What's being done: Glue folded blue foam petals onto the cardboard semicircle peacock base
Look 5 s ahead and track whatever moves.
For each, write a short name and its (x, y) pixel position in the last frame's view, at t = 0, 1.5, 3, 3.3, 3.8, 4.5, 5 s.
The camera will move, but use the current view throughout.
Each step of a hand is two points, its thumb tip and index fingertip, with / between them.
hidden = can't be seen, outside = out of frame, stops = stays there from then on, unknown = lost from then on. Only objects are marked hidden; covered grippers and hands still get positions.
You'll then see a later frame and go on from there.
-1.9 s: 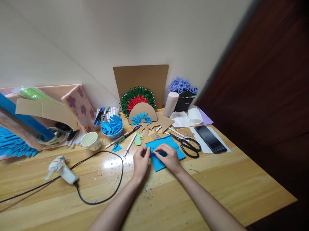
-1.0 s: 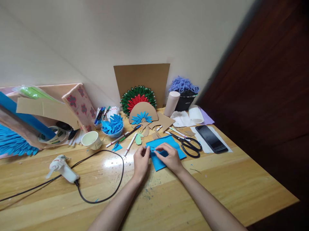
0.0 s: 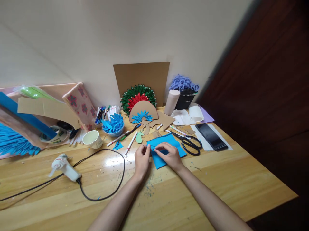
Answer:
left hand: (151, 145)/(151, 151) (150, 145)/(151, 150) (152, 146)/(152, 149) (152, 146)/(151, 144) (155, 148)/(154, 145) stops

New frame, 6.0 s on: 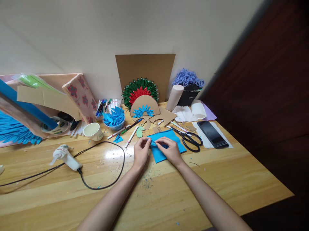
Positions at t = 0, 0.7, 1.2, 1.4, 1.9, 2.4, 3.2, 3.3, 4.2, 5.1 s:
left hand: (151, 140)/(151, 139) (152, 140)/(151, 139) (153, 141)/(153, 140) (152, 141)/(152, 139) (152, 140)/(151, 145) stops

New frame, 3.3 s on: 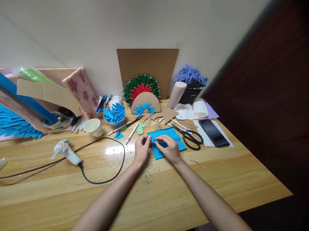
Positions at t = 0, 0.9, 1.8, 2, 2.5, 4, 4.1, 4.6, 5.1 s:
left hand: (151, 137)/(151, 142) (152, 137)/(151, 142) (151, 137)/(151, 142) (150, 137)/(150, 143) (149, 137)/(149, 142) (152, 138)/(151, 137) (155, 140)/(155, 139) stops

